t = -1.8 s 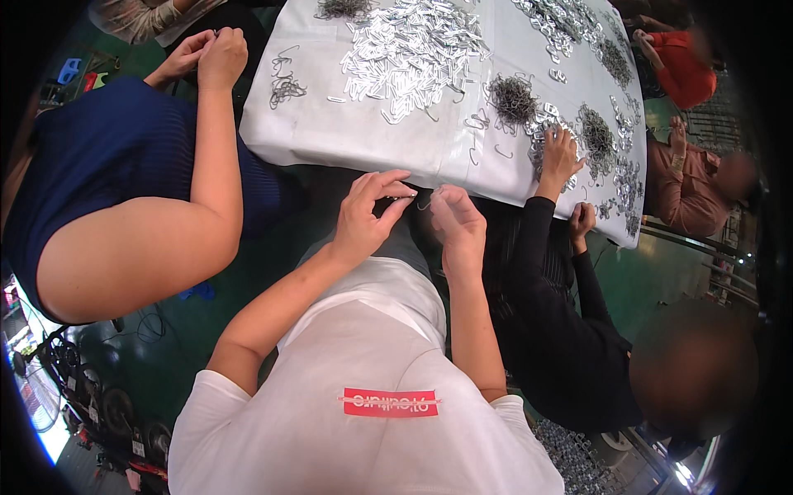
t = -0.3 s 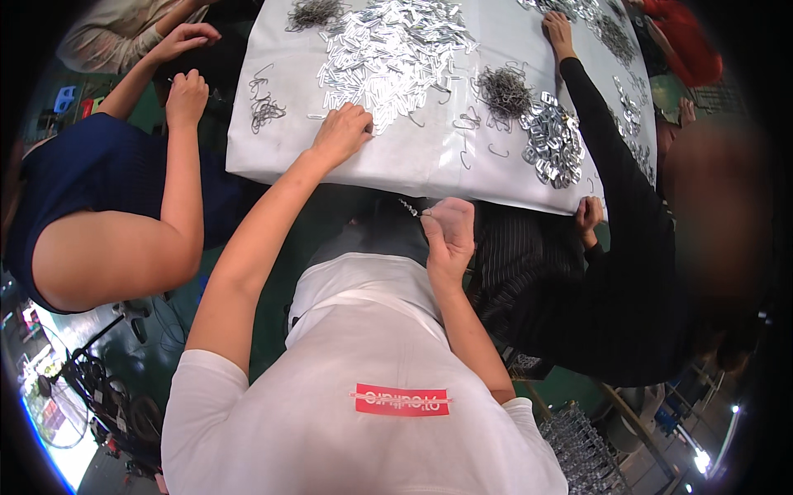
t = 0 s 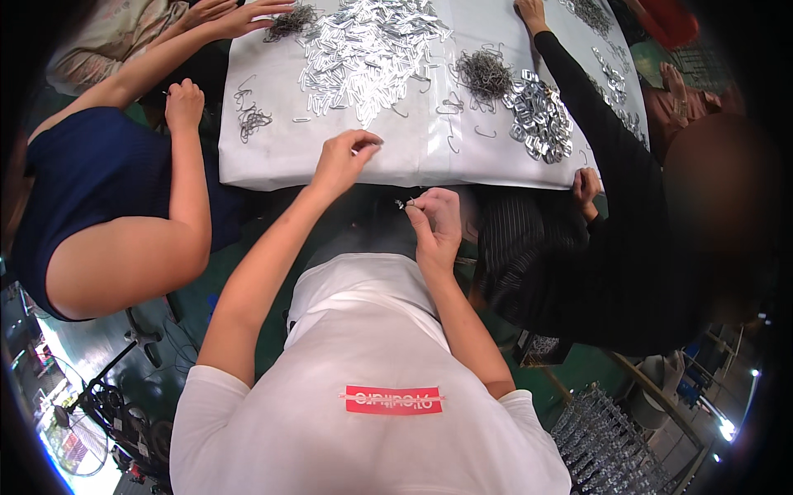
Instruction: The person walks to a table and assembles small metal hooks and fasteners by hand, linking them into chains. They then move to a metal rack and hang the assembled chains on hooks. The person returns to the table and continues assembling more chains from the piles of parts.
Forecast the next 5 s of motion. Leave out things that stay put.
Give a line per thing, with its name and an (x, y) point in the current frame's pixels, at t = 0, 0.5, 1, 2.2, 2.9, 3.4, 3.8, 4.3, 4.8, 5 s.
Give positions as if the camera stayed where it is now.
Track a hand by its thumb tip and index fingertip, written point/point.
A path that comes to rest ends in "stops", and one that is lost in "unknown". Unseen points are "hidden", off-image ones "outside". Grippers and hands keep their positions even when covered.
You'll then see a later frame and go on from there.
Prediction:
metal chain of links and hooks: (403, 204) (403, 200) (398, 188) (394, 202) (393, 200) (407, 195) (381, 204) (391, 204) (384, 201) (383, 202)
flat silver link: (370, 146) (400, 185) (398, 187) (391, 200) hidden hidden hidden hidden hidden hidden
flat silver link: hidden hidden hidden hidden (363, 132) (361, 138) (380, 160) (391, 197) (384, 201) (383, 202)
left hand: (376, 150)/(376, 139) (398, 191)/(399, 183) (392, 192)/(395, 183) (386, 206)/(389, 195) (367, 138)/(364, 129) (360, 140)/(359, 135) (379, 166)/(378, 160) (384, 205)/(384, 196) (381, 208)/(380, 198) (377, 208)/(378, 199)
right hand: (409, 209)/(412, 206) (403, 203)/(407, 200) (443, 141)/(447, 134) (408, 193)/(407, 191) (408, 210)/(412, 205) (411, 204)/(413, 200) (396, 205)/(396, 202) (390, 208)/(394, 203) (454, 127)/(457, 127) (456, 108)/(461, 108)

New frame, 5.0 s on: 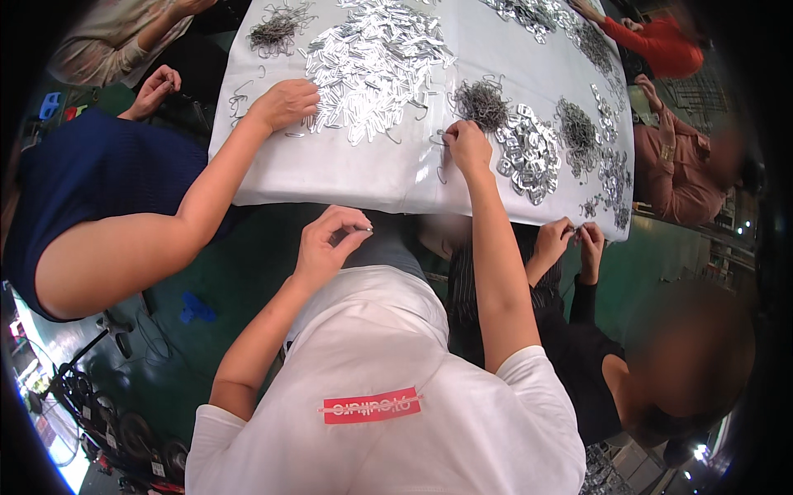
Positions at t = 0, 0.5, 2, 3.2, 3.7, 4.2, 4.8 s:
metal chain of links and hooks: (369, 230) (369, 233) (389, 224) (370, 233) (373, 225) (372, 233) (374, 227)
flat silver link: hidden hidden hidden (350, 174) (369, 215) (372, 233) (374, 227)
thin wire hook: (439, 136) (442, 136) (395, 228) (370, 233) hidden hidden hidden
thin wire hook: hidden hidden hidden (439, 147) (439, 147) (438, 136) (410, 174)
left hand: (362, 235)/(365, 227) (367, 238)/(367, 228) (335, 128)/(335, 121) (356, 180)/(356, 169) (367, 222)/(371, 210) (367, 237)/(371, 228) (369, 233)/(374, 222)
right hand: (448, 136)/(453, 136) (453, 137)/(457, 135) (395, 234)/(400, 229) (369, 241)/(373, 236) (370, 233)/(376, 228) (444, 144)/(446, 142) (418, 174)/(416, 172)

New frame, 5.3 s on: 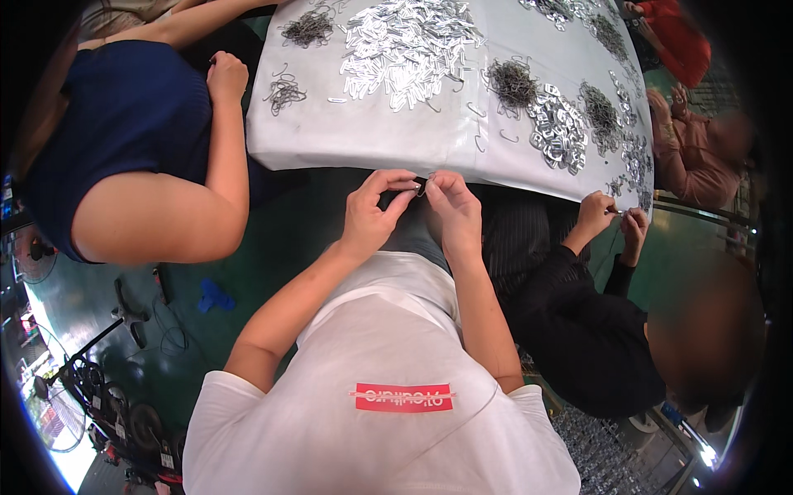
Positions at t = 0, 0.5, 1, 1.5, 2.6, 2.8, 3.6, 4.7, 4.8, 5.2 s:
metal chain of links and hooks: (419, 187) (419, 186) (415, 192) (416, 194) (409, 171) (406, 168) (391, 195) (401, 197) (404, 196) (417, 176)
flat silver link: (337, 100) (337, 100) (340, 105) (424, 177) (412, 175) (408, 176) hidden hidden hidden hidden
left hand: (410, 194)/(408, 177) (371, 147)/(369, 132) (348, 113)/(344, 104) (421, 178)/(420, 172) (407, 188)/(407, 176) (401, 187)/(402, 175) (393, 206)/(391, 195) (399, 202)/(398, 191) (402, 201)/(401, 191) (412, 197)/(415, 186)
right hand: (429, 186)/(428, 185) (429, 191)/(434, 188) (419, 198)/(423, 193) (419, 196)/(426, 190) (458, 94)/(464, 99) (459, 99)/(466, 103) (329, 98)/(333, 95) (382, 93)/(387, 91) (440, 102)/(444, 102) (491, 134)/(503, 128)

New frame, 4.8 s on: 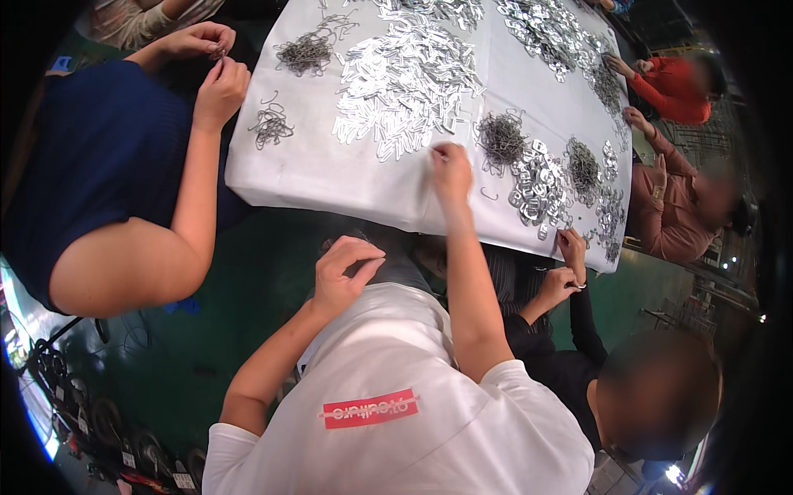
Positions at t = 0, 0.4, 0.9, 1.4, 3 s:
metal chain of links and hooks: (382, 257) (396, 238) (400, 235) (403, 231) (405, 249)
left hand: (379, 261)/(380, 253) (389, 257)/(394, 250) (398, 250)/(402, 241) (400, 248)/(404, 240) (395, 270)/(399, 262)
right hand: (427, 151)/(431, 150) (472, 185)/(485, 180) (507, 144)/(512, 141) (521, 143)/(523, 141) (444, 132)/(455, 131)

